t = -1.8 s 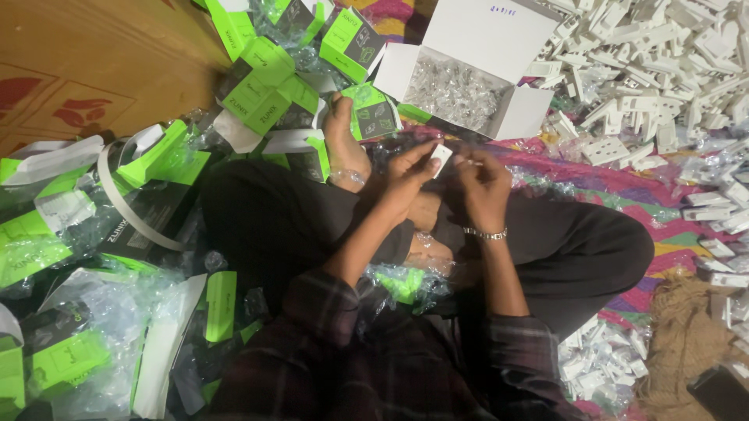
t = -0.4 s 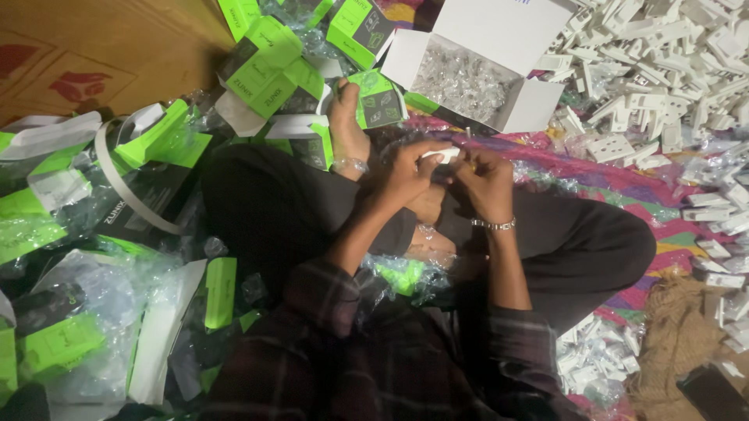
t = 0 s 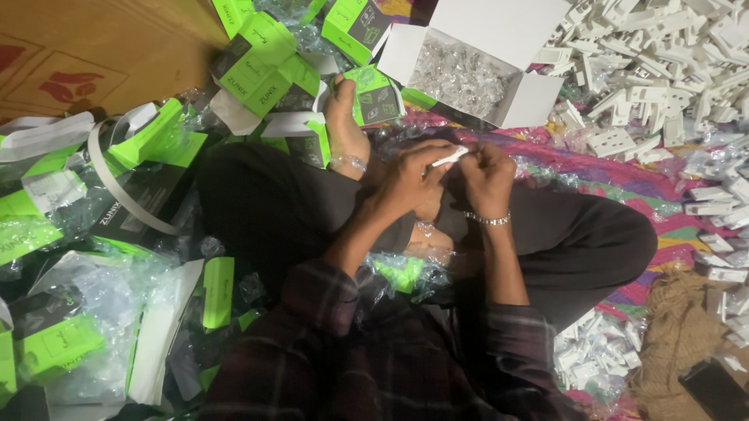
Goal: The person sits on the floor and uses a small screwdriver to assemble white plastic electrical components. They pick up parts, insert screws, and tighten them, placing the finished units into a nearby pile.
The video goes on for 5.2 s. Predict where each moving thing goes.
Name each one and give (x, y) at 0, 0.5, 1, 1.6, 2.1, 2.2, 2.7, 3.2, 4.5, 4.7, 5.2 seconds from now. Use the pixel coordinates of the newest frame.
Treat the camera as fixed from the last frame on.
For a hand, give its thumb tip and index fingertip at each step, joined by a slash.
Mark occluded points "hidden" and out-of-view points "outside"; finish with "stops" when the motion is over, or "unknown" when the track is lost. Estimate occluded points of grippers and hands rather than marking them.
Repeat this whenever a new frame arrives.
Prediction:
small screwdriver: hidden (478, 134) (466, 139) (467, 145) hidden hidden hidden (493, 158) (417, 140) (446, 144) (474, 150)
white plastic switch module: (449, 157) (443, 148) (438, 149) (436, 145) (443, 144) (441, 143) (441, 156) (444, 153) (369, 110) (373, 104) (382, 106)
left hand: (444, 162)/(452, 146) (448, 156)/(448, 143) (440, 153)/(443, 139) (446, 147)/(448, 131) (439, 140)/(451, 137) (438, 138)/(450, 135) (457, 162)/(457, 144) (454, 168)/(459, 140) (386, 105)/(371, 83) (391, 106)/(377, 83) (398, 107)/(388, 88)
right hand: (467, 154)/(466, 154) (461, 148)/(462, 153) (458, 155)/(458, 161) (460, 154)/(458, 158) (449, 156)/(460, 144) (443, 157)/(455, 145) (457, 157)/(460, 138) (482, 148)/(482, 145) (419, 147)/(419, 138) (444, 152)/(440, 145) (480, 155)/(476, 151)

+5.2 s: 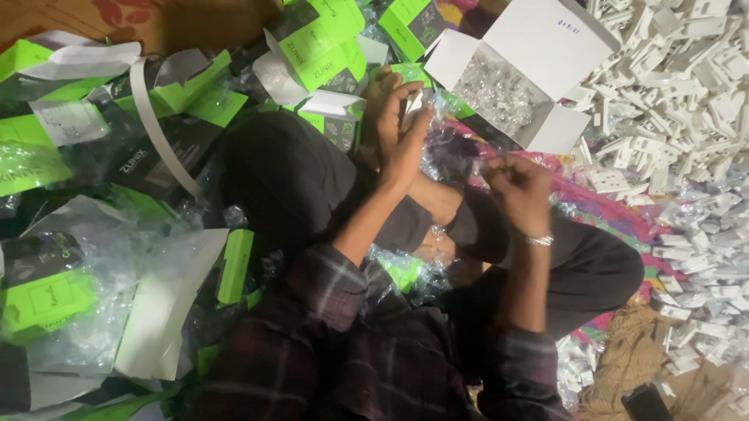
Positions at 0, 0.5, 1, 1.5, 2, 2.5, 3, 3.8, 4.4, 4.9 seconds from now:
small screwdriver: (489, 166) hidden hidden hidden hidden hidden hidden hidden (462, 178) (451, 173)
white plastic switch module: (412, 105) (453, 143) (482, 201) hidden hidden hidden hidden hidden hidden hidden
white plastic switch module: hidden hidden hidden hidden hidden (490, 224) (450, 165) (447, 142) (444, 170) (439, 165)
left hand: (428, 110)/(422, 89) (458, 153)/(454, 106) (454, 211)/(485, 157) (418, 140)/(431, 128) (452, 180)/(461, 167) (474, 194)/(481, 197) (443, 148)/(463, 147) (442, 138)/(449, 136) (442, 154)/(451, 154) (439, 159)/(447, 156)
right hand: (494, 171)/(491, 167) (474, 145)/(472, 136) (497, 200)/(502, 193) (553, 321)/(565, 315) (545, 313)/(550, 311) (507, 220)/(510, 203) (472, 190)/(473, 169) (449, 208)/(454, 187) (451, 180)/(447, 182) (448, 181)/(452, 173)

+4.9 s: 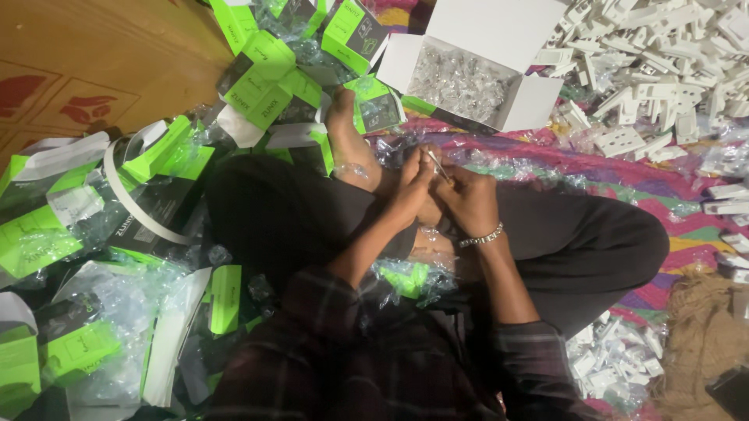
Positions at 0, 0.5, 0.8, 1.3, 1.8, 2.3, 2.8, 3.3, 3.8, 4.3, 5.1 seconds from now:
white plastic switch module: (433, 163) (441, 168) (450, 176) (453, 172) (439, 174) (432, 181) (446, 166) (458, 158) (456, 191) (435, 167) (446, 158)
left hand: (430, 157)/(440, 151) (439, 161)/(437, 146) (438, 166)/(446, 152) (457, 171)/(462, 155) (445, 161)/(456, 157) (441, 147)/(443, 165) (443, 157)/(453, 150) (452, 161)/(459, 153) (466, 180)/(465, 184) (437, 144)/(447, 145) (441, 147)/(439, 158)
right hand: (438, 178)/(442, 169) (446, 175)/(455, 179) (466, 163)/(464, 167) (482, 159)/(478, 165) (489, 149)/(490, 164) (451, 171)/(455, 165) (453, 162)/(463, 169) (457, 158)/(464, 148) (541, 153)/(536, 161) (435, 170)/(447, 167) (445, 167)/(449, 153)

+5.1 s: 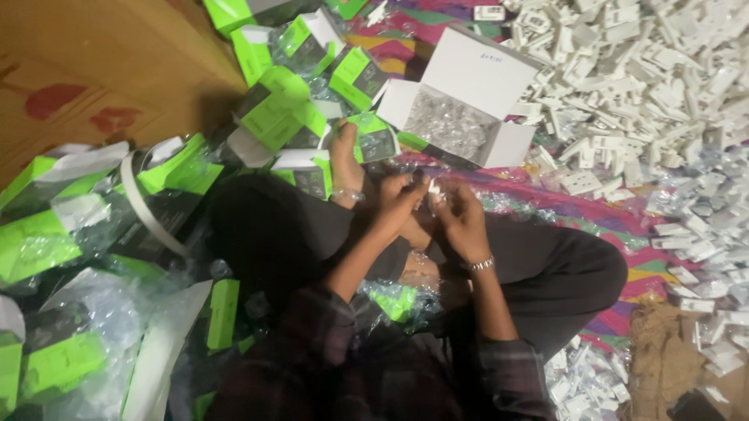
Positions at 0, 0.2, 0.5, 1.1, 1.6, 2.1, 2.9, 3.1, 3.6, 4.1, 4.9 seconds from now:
small screwdriver: hidden hidden (462, 227) (687, 275) (669, 309) (651, 342) hidden hidden hidden hidden hidden
white plastic switch module: (433, 192) (448, 229) (452, 244) hidden hidden hidden hidden hidden hidden hidden hidden
white plastic switch module: hidden hidden hidden hidden hidden (626, 330) (442, 205) (435, 207) (439, 205) (418, 181) (428, 204)
left hand: (428, 183)/(426, 193) (445, 212)/(443, 216) (450, 244)/(442, 246) (398, 175)/(388, 165) (399, 188)/(400, 174) (446, 228)/(448, 216) (440, 208)/(446, 197) (437, 203)/(444, 193) (442, 203)/(447, 194) (425, 189)/(430, 175) (433, 215)/(432, 198)
right hand: (433, 200)/(436, 187) (447, 228)/(450, 219) (452, 239)/(451, 219) (647, 266)/(651, 261) (538, 351)/(549, 335) (606, 331)/(608, 328) (457, 235)/(452, 206) (458, 237)/(454, 205) (455, 231)/(450, 204) (453, 235)/(454, 211) (437, 218)/(441, 213)

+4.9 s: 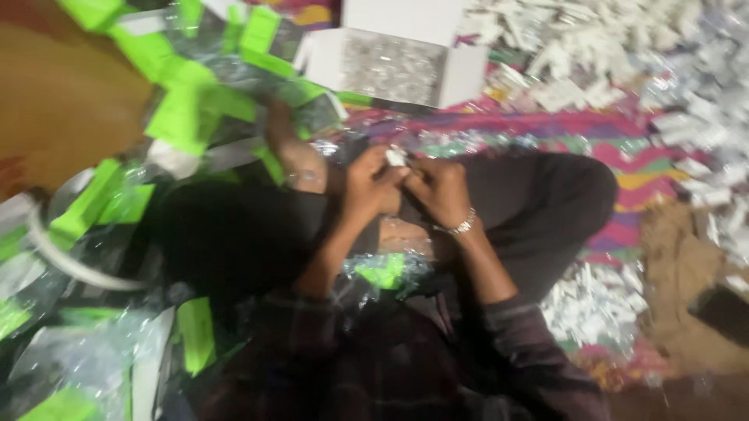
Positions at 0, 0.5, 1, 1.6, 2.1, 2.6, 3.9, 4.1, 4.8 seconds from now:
small screwdriver: hidden (405, 173) (407, 164) (409, 155) (411, 144) (418, 145) hidden hidden hidden
white plastic switch module: (396, 158) (382, 160) (386, 158) (401, 159) (399, 151) (404, 157) (410, 143) (424, 161) (398, 147)
left hand: (404, 169)/(399, 151) (384, 173)/(382, 155) (384, 171)/(382, 144) (394, 174)/(395, 137) (405, 152)/(398, 134) (412, 151)/(405, 139) (415, 149)/(410, 136) (414, 152)/(416, 136) (398, 146)/(400, 132)
right hand: (406, 173)/(409, 165) (392, 175)/(400, 172) (396, 173)/(406, 161) (409, 167)/(414, 166) (409, 158)/(411, 155) (414, 157)/(417, 160) (427, 137)/(424, 143) (441, 123)/(437, 133) (407, 144)/(413, 149)

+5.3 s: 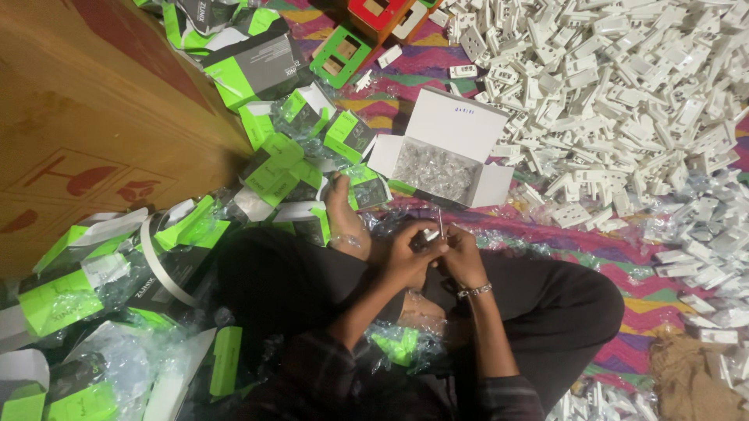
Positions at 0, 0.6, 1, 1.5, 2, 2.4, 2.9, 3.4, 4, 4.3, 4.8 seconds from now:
small screwdriver: (441, 226) (448, 224) (448, 225) (429, 219) (408, 212) (415, 211) (422, 209) (438, 217) (431, 227) (427, 227) (550, 274)
white plastic switch module: (431, 235) (426, 233) (425, 230) (403, 235) (387, 228) (382, 226) (388, 236) (403, 239) (410, 231) (403, 232) (404, 234)
left hand: (439, 243)/(437, 229) (414, 231)/(421, 223) (428, 234)/(428, 227) (403, 238)/(403, 229) (385, 225)/(380, 210) (392, 228)/(388, 221) (389, 230)/(388, 221) (404, 239)/(406, 226) (420, 234)/(417, 217) (414, 228)/(411, 221) (417, 222)/(415, 218)
right hand: (434, 238)/(431, 236) (439, 240)/(437, 241) (434, 232)/(439, 231) (408, 247)/(413, 237) (396, 235)/(406, 230) (395, 233)/(401, 228) (406, 228)/(411, 223) (429, 226)/(427, 229) (426, 237)/(433, 226) (421, 244)/(431, 240) (501, 218)/(514, 216)

